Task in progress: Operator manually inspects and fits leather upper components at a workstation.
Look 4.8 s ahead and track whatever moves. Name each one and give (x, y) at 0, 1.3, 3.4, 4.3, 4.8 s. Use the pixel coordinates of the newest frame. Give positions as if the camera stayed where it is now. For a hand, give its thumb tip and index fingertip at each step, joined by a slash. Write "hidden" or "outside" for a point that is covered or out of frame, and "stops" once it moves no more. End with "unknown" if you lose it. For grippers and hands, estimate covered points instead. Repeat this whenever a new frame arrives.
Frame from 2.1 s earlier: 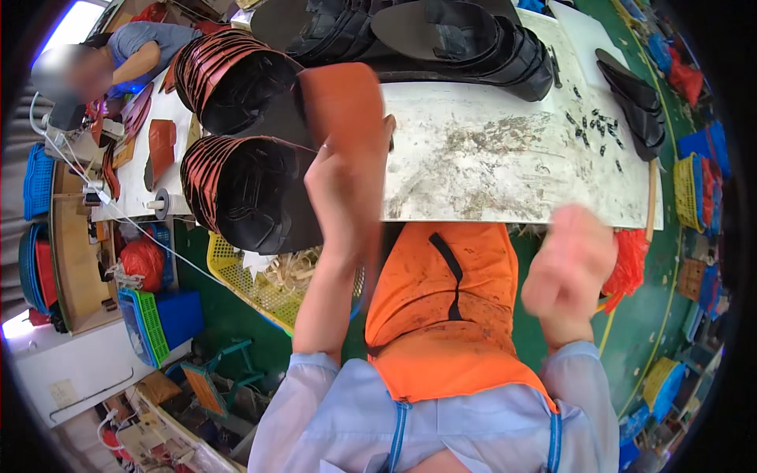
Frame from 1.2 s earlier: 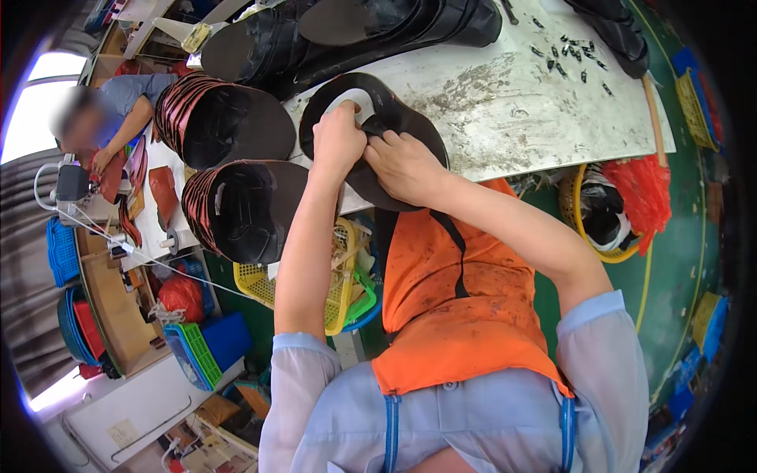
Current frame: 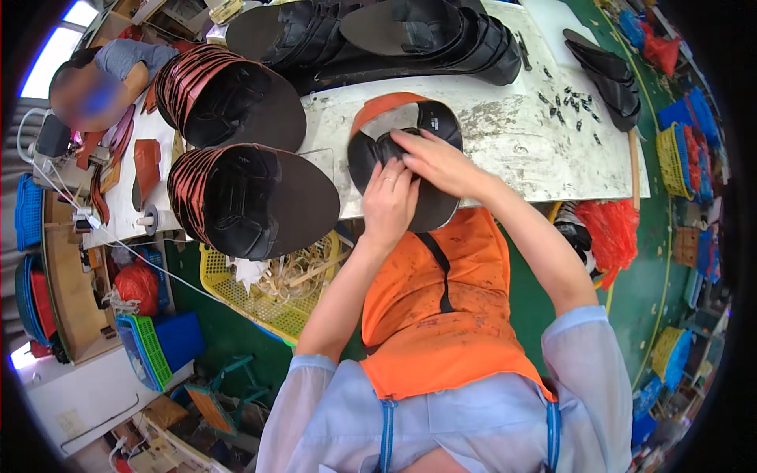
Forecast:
brown leather shoe upper with black lining: (405, 156) (441, 259) (397, 169) (240, 110) (252, 111)
left hand: (423, 187)/(412, 163) (415, 223)/(405, 193) (313, 128)/(297, 97) (204, 92)/(209, 55) (232, 181)/(216, 132)
right hand: (407, 161)/(395, 139) (446, 235)/(443, 192) (398, 143)/(390, 116) (243, 118)/(233, 119) (270, 125)/(241, 113)

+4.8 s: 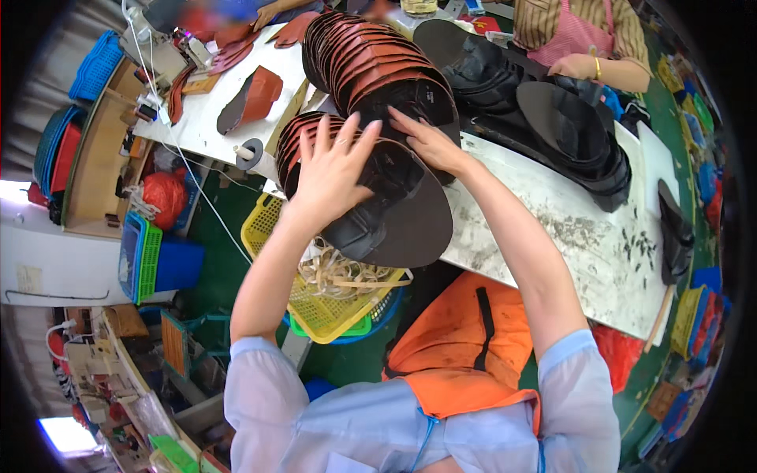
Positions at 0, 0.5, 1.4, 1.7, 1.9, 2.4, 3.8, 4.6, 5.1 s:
brown leather shoe upper with black lining: (414, 121) (426, 139) stops
brown leather shoe upper with black lining: (390, 207) (390, 207) (383, 235) (405, 236) (411, 242) (492, 245) (494, 254) (513, 272) (500, 274)
small dark metal buckle: hidden hidden hidden (608, 262) (583, 261) hidden hidden (549, 297) (546, 293)
left hand: (365, 173)/(379, 120) (345, 180)/(365, 152) (387, 234)/(372, 193) (413, 233)/(405, 182) (424, 219)/(406, 172) (531, 303)/(549, 273) (464, 238)/(470, 229) (534, 250)/(537, 225) (517, 246)/(518, 225)
right hand: (410, 139)/(391, 111) (431, 167)/(424, 154) (623, 247)/(623, 252) (607, 262)/(605, 267) (586, 261)/(586, 265) (538, 284)/(534, 280) (493, 282)/(500, 280) (549, 307)/(554, 301) (546, 299)/(557, 291)

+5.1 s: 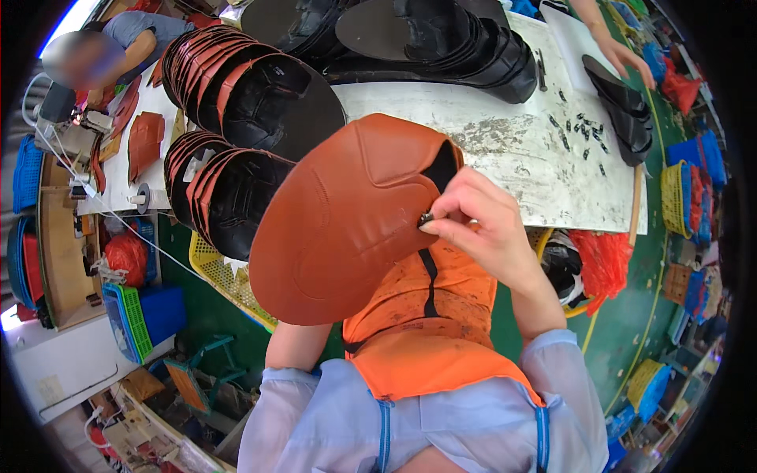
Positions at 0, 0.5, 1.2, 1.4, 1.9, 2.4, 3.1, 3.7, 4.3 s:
brown leather shoe upper with black lining: (355, 218) (351, 206) (320, 200) (400, 161) (409, 154) (408, 154) (406, 153) (404, 155) (409, 150)
small dark metal buckle: (426, 220) (402, 213) (386, 169) hidden hidden hidden hidden hidden hidden
left hand: (387, 177)/(383, 154) (384, 176)/(381, 159) (374, 161)/(375, 150) (382, 153)/(381, 145) (377, 146)/(382, 128) (374, 146)/(379, 127) (378, 141)/(381, 125) (408, 168)/(392, 132) (407, 171)/(402, 143)
right hand: (429, 226)/(440, 212) (422, 219)/(399, 195) (454, 202)/(451, 176) (434, 243)/(438, 233) (405, 188)/(396, 166) (404, 191)/(394, 167) (395, 186)/(394, 163) (423, 153)/(408, 140) (433, 172)/(422, 150)

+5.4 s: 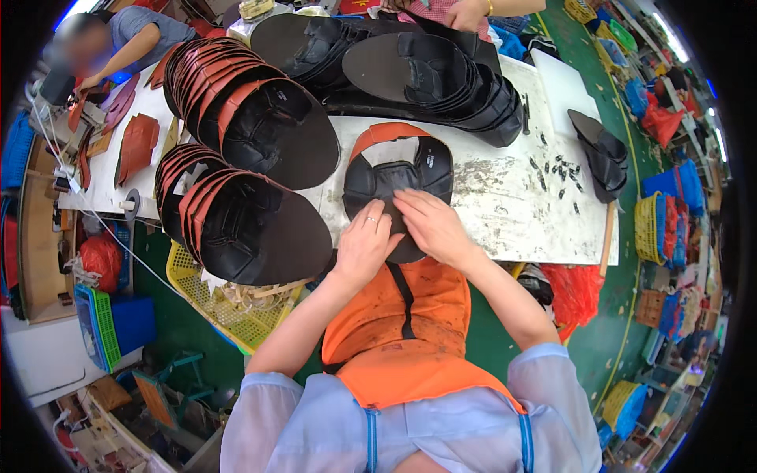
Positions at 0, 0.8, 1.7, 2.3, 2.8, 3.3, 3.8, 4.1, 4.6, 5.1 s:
brown leather shoe upper with black lining: (399, 189) (412, 184) (370, 169) (410, 135) (399, 132) (421, 154) (297, 135) (279, 120) (265, 125) (265, 125)
brown leather shoe upper with black lining: (263, 228) (263, 228) (263, 228) (263, 228) (263, 228) (263, 228) (263, 228) (263, 228) (263, 228) (252, 241)
small dark metal buckle: hidden hidden (429, 229) (425, 222) (442, 208) hidden hidden hidden hidden hidden
left hand: (395, 242)/(387, 215) (380, 207)/(409, 190) (342, 236)/(344, 181) (413, 227)/(418, 216) (392, 214)/(363, 176) (355, 221)/(378, 196) (241, 103)/(237, 61) (228, 85)/(230, 55) (250, 205)/(238, 180) (261, 221)/(228, 195)
right hand: (409, 220)/(399, 200) (491, 191)/(495, 168) (441, 259)/(416, 233) (420, 248)/(413, 217) (449, 233)/(434, 201) (477, 195)/(447, 180) (363, 176)/(372, 153) (315, 197)/(305, 169) (371, 202)/(365, 189) (522, 165)/(528, 158)

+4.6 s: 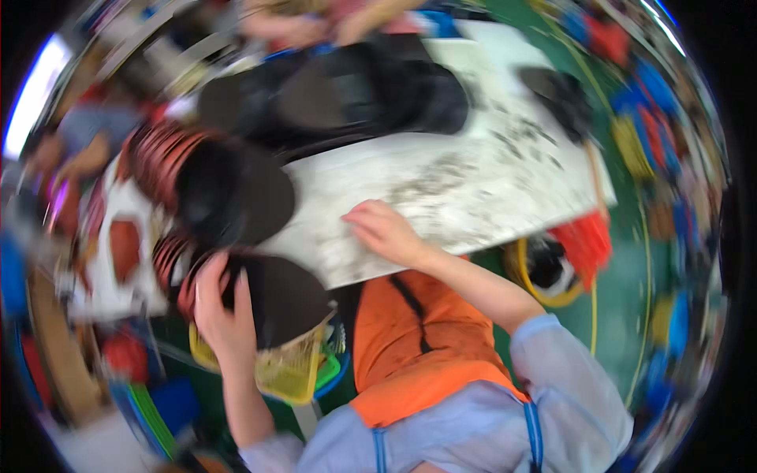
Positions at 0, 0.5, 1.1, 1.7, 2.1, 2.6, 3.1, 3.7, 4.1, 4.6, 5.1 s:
brown leather shoe upper with black lining: (266, 298) (257, 304) (265, 293) (361, 252) (360, 238) (360, 238) (369, 239) (367, 242) (364, 240) (363, 241) (351, 265)
small dark metal buckle: hidden hidden hidden (453, 216) (427, 272) (419, 288) hidden hidden hidden hidden (454, 251)
left hand: (244, 275)/(225, 255) (261, 282)/(222, 268) (257, 263)/(222, 262) (397, 223)/(370, 202) (428, 287)/(423, 287) (409, 302)/(412, 275) (358, 246)/(357, 227) (350, 240)/(347, 230) (348, 234)/(345, 229) (347, 236)/(347, 225) (385, 239)/(384, 219)
right hand: (358, 232)/(348, 222) (492, 143)/(495, 134) (482, 170)/(473, 162) (457, 220)/(448, 216) (431, 271)/(423, 257) (421, 288)/(425, 291) (395, 272)/(402, 265) (391, 272)/(397, 267) (379, 275)/(376, 265) (378, 274)/(378, 264) (454, 257)/(454, 251)

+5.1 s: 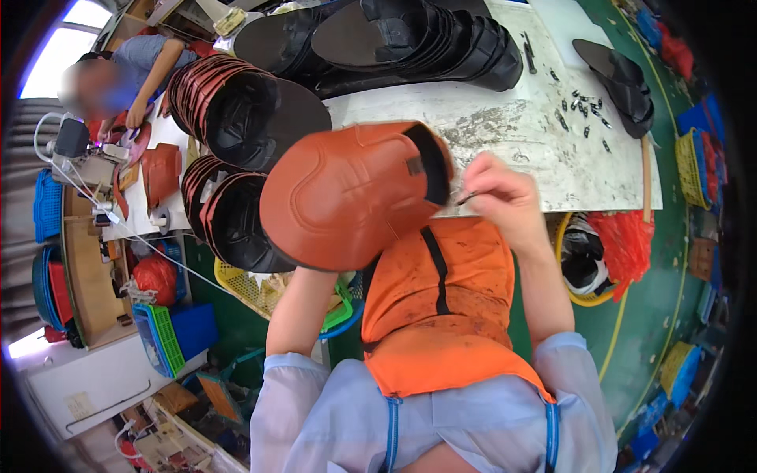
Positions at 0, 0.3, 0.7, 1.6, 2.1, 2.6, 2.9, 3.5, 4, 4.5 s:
brown leather shoe upper with black lining: (352, 194) (347, 210) (346, 214) (333, 207) (386, 159) (384, 155) (382, 156) (388, 151) (388, 165) (402, 168)
small dark metal buckle: (464, 199) (430, 210) (420, 204) (366, 188) hidden hidden hidden hidden hidden hidden
left hand: (396, 176)/(399, 156) (391, 197)/(389, 172) (378, 207)/(375, 176) (387, 157)/(371, 121) (374, 154)/(376, 147) (371, 151)/(375, 144) (368, 149)/(372, 143) (379, 144)/(377, 143) (424, 172)/(403, 148) (406, 203)/(396, 177)
right hand: (463, 205)/(463, 197) (431, 219)/(430, 210) (424, 211)/(434, 186) (383, 200)/(363, 174) (397, 195)/(393, 187) (393, 186)/(383, 164) (388, 186)/(380, 171) (394, 176)/(393, 159) (411, 161)/(398, 142) (437, 193)/(423, 171)

